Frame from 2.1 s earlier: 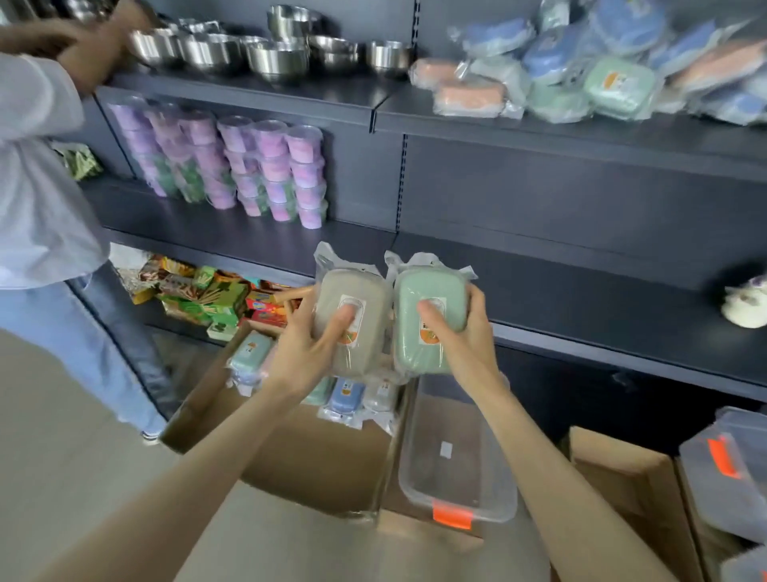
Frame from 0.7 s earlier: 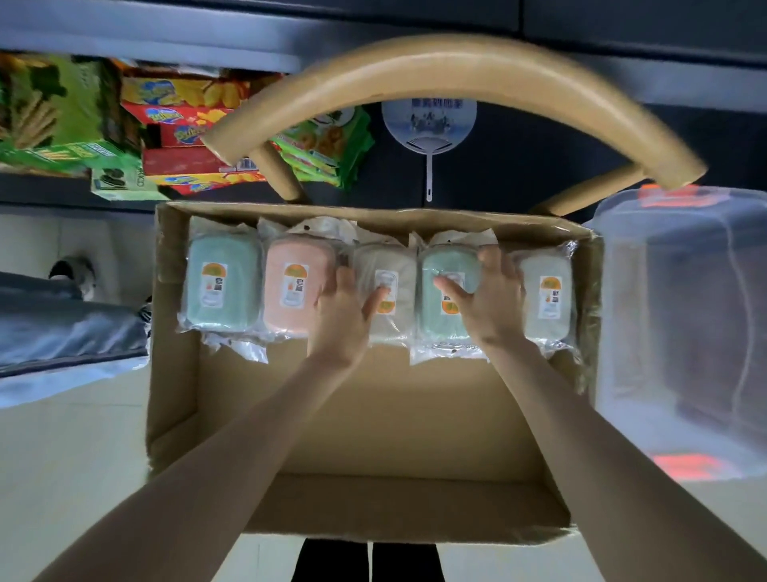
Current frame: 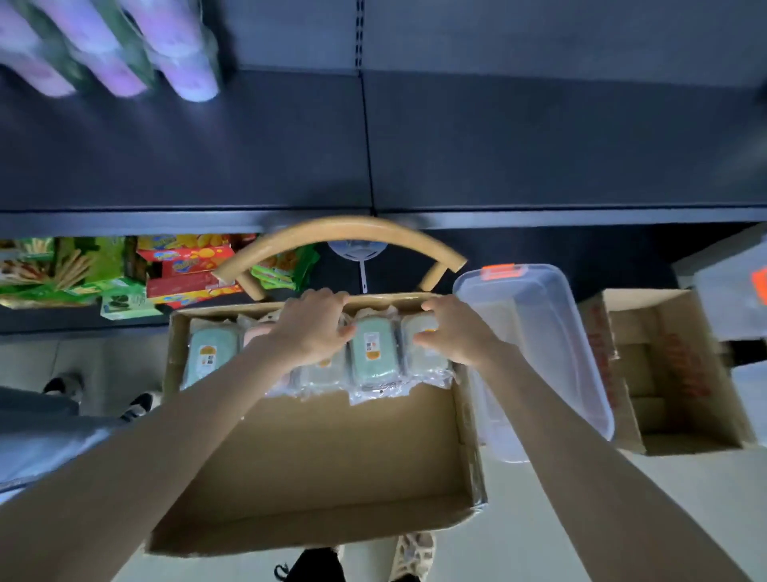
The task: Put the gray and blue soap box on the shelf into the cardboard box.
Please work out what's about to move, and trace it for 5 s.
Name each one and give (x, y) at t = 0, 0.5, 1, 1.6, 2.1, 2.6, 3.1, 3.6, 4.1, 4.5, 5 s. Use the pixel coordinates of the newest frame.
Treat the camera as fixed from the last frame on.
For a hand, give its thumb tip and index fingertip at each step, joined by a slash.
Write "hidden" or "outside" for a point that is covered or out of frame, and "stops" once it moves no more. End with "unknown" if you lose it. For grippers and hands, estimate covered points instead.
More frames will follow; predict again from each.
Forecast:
left hand: (358, 319)/(348, 295) outside unknown
right hand: (416, 336)/(423, 311) outside unknown

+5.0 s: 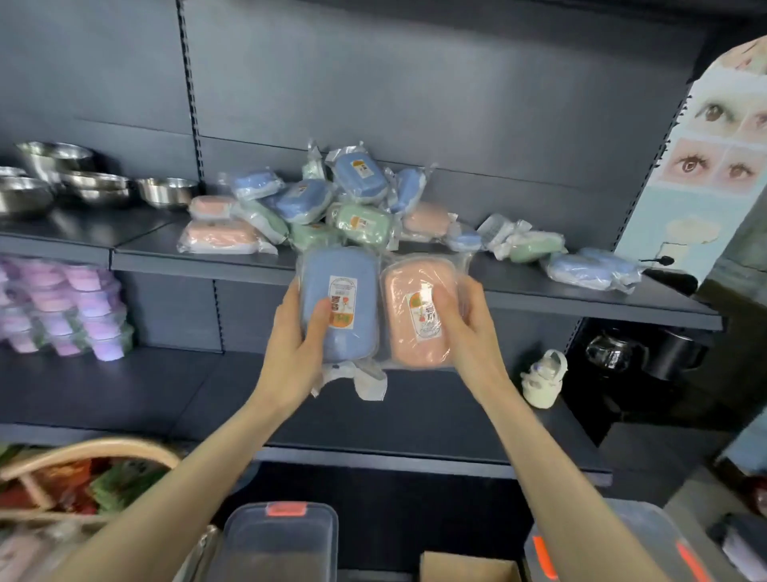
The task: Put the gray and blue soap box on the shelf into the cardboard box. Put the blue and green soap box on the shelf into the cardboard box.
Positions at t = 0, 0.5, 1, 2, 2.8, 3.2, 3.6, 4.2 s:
blue soap box: (339, 302) (27, 512) outside outside outside outside hidden hidden
pink soap box: (421, 312) (164, 510) outside outside outside outside hidden hidden
left hand: (326, 294)/(321, 268) (17, 517)/(20, 479) outside outside outside (99, 515)/(137, 475) (223, 435)/(257, 375) (432, 265)/(439, 222)
right hand: (437, 287)/(442, 273) (157, 484)/(210, 450) outside/(37, 545) outside outside (168, 536)/(211, 497) (311, 452)/(347, 399) (503, 271)/(518, 236)

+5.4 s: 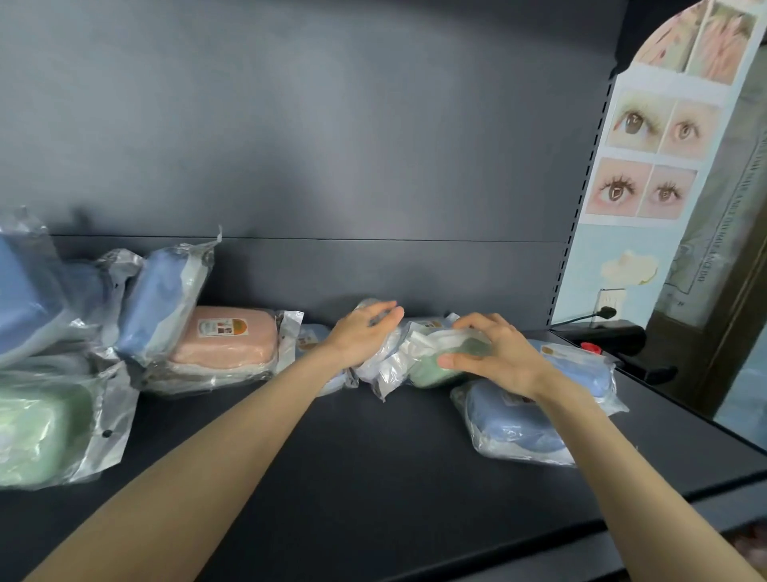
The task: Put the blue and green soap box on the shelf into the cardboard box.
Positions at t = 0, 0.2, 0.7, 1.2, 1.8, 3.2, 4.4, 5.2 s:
blue soap box: (379, 342) (372, 342) (365, 316) (191, 441) hidden hidden hidden hidden
green soap box: (447, 360) (447, 357) (446, 334) (350, 473) hidden hidden hidden hidden
left hand: (399, 306)/(396, 303) (390, 303)/(384, 318) (369, 308)/(351, 297) (192, 422)/(210, 342) unknown
right hand: (437, 359)/(446, 330) (437, 348)/(448, 324) (445, 315)/(465, 312) (438, 334)/(412, 338) unknown

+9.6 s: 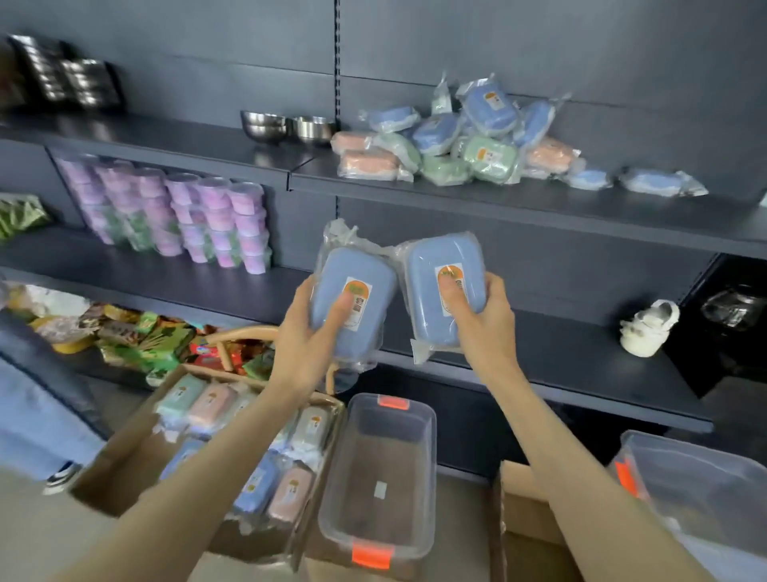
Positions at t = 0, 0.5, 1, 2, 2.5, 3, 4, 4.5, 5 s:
blue soap box: (352, 302) (124, 381) (126, 420) (151, 463) (146, 458) stops
blue soap box: (445, 289) (204, 378) (174, 416) (179, 456) stops
left hand: (355, 291)/(344, 274) (97, 366)/(105, 363) (115, 403)/(99, 412) (142, 446)/(133, 446) (144, 434)/(150, 428) (205, 375)/(224, 357) (484, 193)/(493, 162) (507, 136)/(493, 121) (509, 99)/(468, 101)
right hand: (442, 277)/(460, 274) (187, 366)/(222, 358) (161, 396)/(186, 405) (171, 436)/(202, 436) (172, 443)/(206, 435) (233, 399)/(256, 386) (539, 197)/(558, 176) (547, 151)/(556, 136) (536, 110)/(554, 114)

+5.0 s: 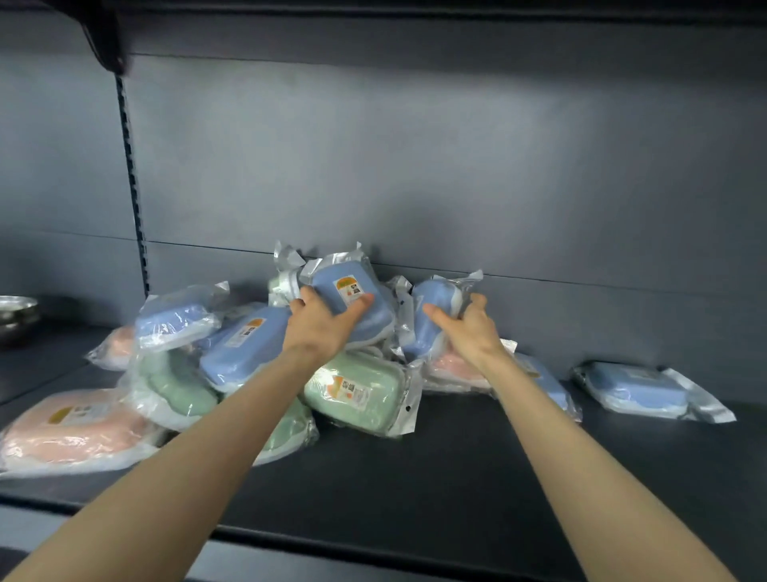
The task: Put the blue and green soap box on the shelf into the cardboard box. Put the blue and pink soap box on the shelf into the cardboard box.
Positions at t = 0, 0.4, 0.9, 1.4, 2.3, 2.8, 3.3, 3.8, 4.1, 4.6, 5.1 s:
blue soap box: (352, 300) (363, 296) (354, 282) outside hidden hidden outside outside outside outside hidden
blue soap box: (431, 316) (439, 305) (474, 293) outside hidden hidden outside outside outside outside hidden
left hand: (371, 294)/(313, 289) (385, 306)/(327, 275) (371, 303)/(320, 265) outside unknown
right hand: (425, 303)/(460, 303) (433, 297)/(462, 281) (493, 289)/(513, 251) outside unknown

